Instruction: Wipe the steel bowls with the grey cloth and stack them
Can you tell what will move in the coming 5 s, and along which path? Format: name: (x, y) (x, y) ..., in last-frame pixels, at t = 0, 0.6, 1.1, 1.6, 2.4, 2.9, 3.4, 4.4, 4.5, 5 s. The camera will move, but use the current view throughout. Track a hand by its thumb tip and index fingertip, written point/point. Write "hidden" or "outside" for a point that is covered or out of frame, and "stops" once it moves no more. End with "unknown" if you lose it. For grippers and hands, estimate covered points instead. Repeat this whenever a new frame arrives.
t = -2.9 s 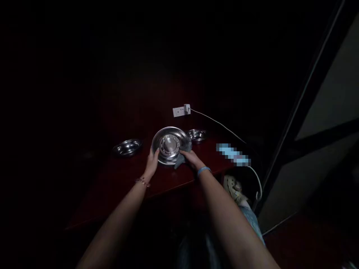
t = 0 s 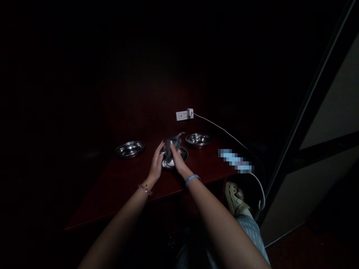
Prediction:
grey cloth: (172, 146) (162, 150) (160, 150) (159, 150) (159, 151) (167, 155) stops
right hand: (169, 140)/(167, 137) (162, 146)/(162, 137) (165, 144)/(162, 136) (163, 147)/(161, 137) (164, 146)/(162, 136) (180, 140)/(181, 138) (175, 142)/(177, 146) (180, 141)/(182, 144) (177, 142)/(183, 143) (178, 142)/(177, 148)

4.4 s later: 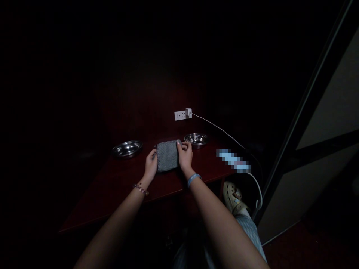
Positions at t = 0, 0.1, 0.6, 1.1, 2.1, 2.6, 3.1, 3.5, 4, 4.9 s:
right hand: (178, 141)/(180, 144) (175, 142)/(181, 143) (176, 142)/(175, 149) (164, 146)/(170, 140) (160, 154)/(162, 147) (165, 154)/(163, 142) (162, 155)/(161, 144) (159, 158)/(157, 147) (183, 142)/(178, 140) (177, 146)/(175, 144)

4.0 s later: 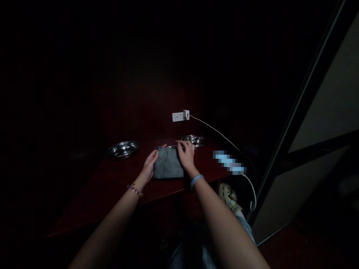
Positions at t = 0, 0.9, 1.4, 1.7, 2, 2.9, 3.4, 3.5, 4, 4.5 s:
grey cloth: (168, 163) (166, 162) (165, 162) (166, 162) (162, 162) (140, 157) (139, 153) (143, 159) (133, 128) (134, 164)
left hand: (161, 152)/(164, 151) (158, 150)/(161, 150) (157, 150)/(161, 149) (156, 150)/(158, 152) (149, 151)/(152, 152) (131, 127)/(131, 133) (125, 135)/(126, 136) (125, 134)/(125, 136) (118, 121)/(120, 123) (128, 120)/(129, 125)
right hand: (179, 143)/(175, 142) (174, 148)/(172, 146) (172, 149)/(173, 152) (174, 144)/(173, 147) (167, 149)/(166, 150) (149, 124)/(149, 132) (138, 119)/(141, 130) (140, 117)/(141, 129) (141, 118)/(142, 123) (143, 125)/(149, 114)

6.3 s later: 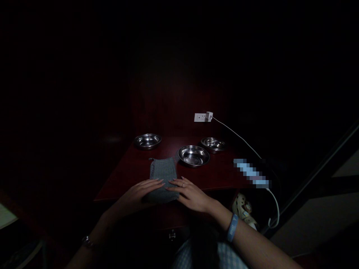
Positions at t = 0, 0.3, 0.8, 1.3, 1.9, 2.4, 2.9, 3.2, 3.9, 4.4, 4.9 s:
grey cloth: (163, 178) (165, 176) (165, 168) (168, 170) (172, 170) (171, 170) (171, 170) (170, 169) (173, 171) stops
left hand: (155, 202)/(164, 185) (154, 190)/(163, 179) (166, 181)/(166, 174) (145, 181)/(148, 177) (148, 181)/(151, 173) (147, 181)/(150, 173) (147, 182)/(150, 173) (148, 179)/(148, 169) (153, 171)/(154, 164) (147, 169)/(150, 165) (148, 166)/(149, 167)
right hand: (174, 196)/(164, 190) (181, 185)/(173, 180) (172, 180)/(167, 173) (177, 181)/(171, 179) (156, 172)/(156, 170) (161, 172)/(160, 173) (158, 176)/(158, 176) (152, 182)/(151, 171) (177, 197)/(170, 183) (184, 190)/(177, 189) (184, 191)/(181, 190)

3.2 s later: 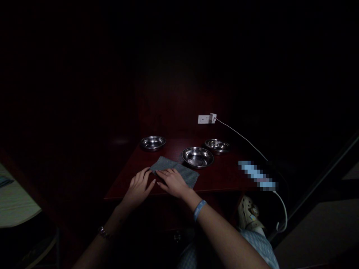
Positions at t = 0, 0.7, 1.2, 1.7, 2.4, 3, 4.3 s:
left hand: (153, 180)/(153, 171) (158, 172)/(159, 165) (153, 171)/(155, 167) (153, 167)/(154, 168) (153, 167)/(155, 168) stops
right hand: (157, 183)/(156, 172) (182, 198)/(174, 184) (188, 191)/(182, 190) (188, 192)/(185, 191) (187, 184)/(186, 187) (186, 184)/(185, 186) (179, 190)/(172, 188)

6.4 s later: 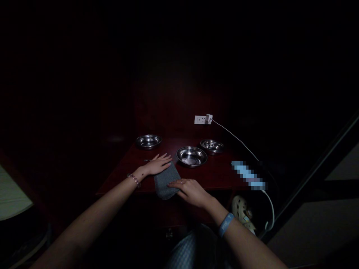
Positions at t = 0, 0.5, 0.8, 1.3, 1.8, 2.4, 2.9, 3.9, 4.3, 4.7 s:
grey cloth: (167, 179) (165, 175) (164, 176) (165, 176) (166, 176) (165, 176) (162, 174) (162, 176) stops
left hand: (169, 164)/(174, 160) (163, 185)/(165, 178) (157, 176)/(158, 172) (159, 178)/(159, 172) (158, 178)/(161, 173) (165, 190)/(170, 180) (161, 162)/(163, 159) (162, 169)/(164, 169) (158, 170)/(160, 171) (157, 172)/(160, 172)
right hand: (176, 192)/(166, 186) (167, 178)/(168, 180) (171, 173)/(177, 183) (175, 175)/(176, 179) (176, 176)/(174, 167) (172, 190)/(170, 176) (169, 179)/(165, 172) (174, 171)/(170, 165) (175, 170)/(171, 169) (176, 172)/(172, 170)

